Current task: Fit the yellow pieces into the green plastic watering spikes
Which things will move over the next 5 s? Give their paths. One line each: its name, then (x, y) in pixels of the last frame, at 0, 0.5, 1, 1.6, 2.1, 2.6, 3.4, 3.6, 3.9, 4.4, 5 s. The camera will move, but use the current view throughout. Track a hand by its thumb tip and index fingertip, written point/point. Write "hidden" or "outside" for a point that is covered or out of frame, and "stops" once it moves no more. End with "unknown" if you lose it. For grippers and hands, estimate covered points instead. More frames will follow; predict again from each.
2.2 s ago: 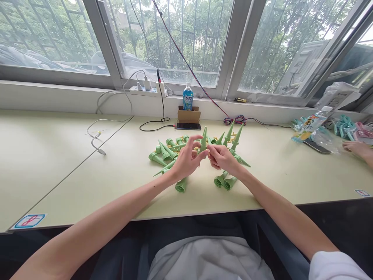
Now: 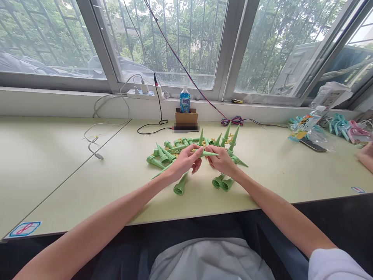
green plastic watering spike: (205, 153) (209, 158) (210, 160) (211, 161) (211, 162) (210, 162) (207, 163) (206, 162) (205, 159) stops
left hand: (206, 149)/(204, 154) (207, 152)/(205, 154) (207, 153)/(206, 154) (208, 156)/(207, 156) (209, 157)/(207, 156) (209, 157)/(207, 156) (209, 162)/(206, 150) (208, 161)/(206, 148) (208, 161)/(207, 147) (208, 162)/(206, 148) (202, 162)/(208, 152)

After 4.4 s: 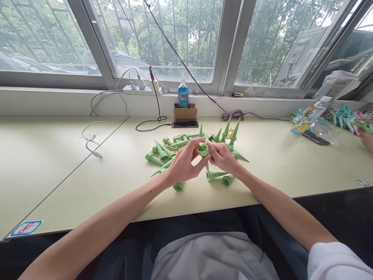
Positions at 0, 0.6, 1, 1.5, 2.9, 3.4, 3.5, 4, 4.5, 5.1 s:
green plastic watering spike: (204, 153) (203, 154) (206, 154) (204, 148) (205, 152) (199, 144) (200, 144) (202, 144) (200, 146) (201, 149)
left hand: (207, 158)/(206, 143) (201, 158)/(208, 147) (199, 156)/(208, 150) (202, 140)/(200, 157) (203, 156)/(207, 153) (202, 147)/(203, 144) (203, 148)/(200, 143) (203, 140)/(200, 153) (201, 139)/(202, 157) (203, 142)/(202, 159)

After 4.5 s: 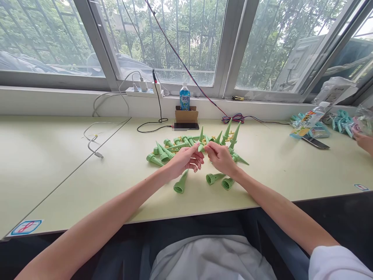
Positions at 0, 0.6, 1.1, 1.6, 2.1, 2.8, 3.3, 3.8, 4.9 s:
green plastic watering spike: (201, 148) (201, 151) (202, 155) stops
left hand: (202, 141)/(202, 159) (203, 145)/(202, 161) (206, 147)/(201, 159) (206, 150)/(200, 159) (208, 151)/(202, 159) (208, 152)/(202, 159) (211, 154)/(199, 157) stops

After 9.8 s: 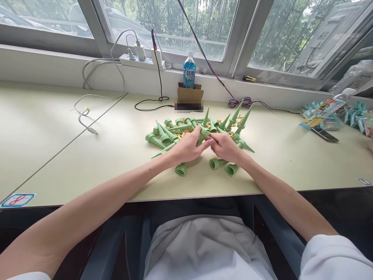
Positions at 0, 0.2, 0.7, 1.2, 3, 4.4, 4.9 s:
green plastic watering spike: (202, 136) (203, 136) (203, 135) (205, 134) (202, 129) stops
left hand: (213, 143)/(201, 141) (213, 143)/(201, 142) (215, 140)/(204, 139) (213, 137)/(206, 140) (206, 125)/(201, 136) stops
right hand: (209, 139)/(217, 147) (209, 139)/(216, 147) (208, 136)/(217, 147) (208, 135)/(211, 149) (202, 138)/(209, 146) stops

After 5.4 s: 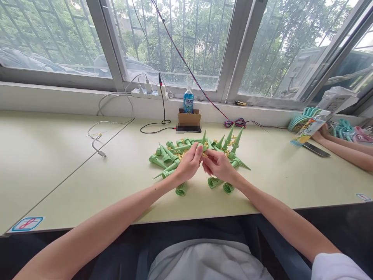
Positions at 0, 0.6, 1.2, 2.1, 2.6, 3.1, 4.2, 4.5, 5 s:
left hand: (203, 146)/(199, 156) (205, 151)/(205, 147) (204, 151)/(205, 148) (203, 147)/(199, 160) (205, 148)/(202, 161) (207, 152)/(201, 165) stops
right hand: (202, 157)/(206, 165) (205, 151)/(207, 159) stops

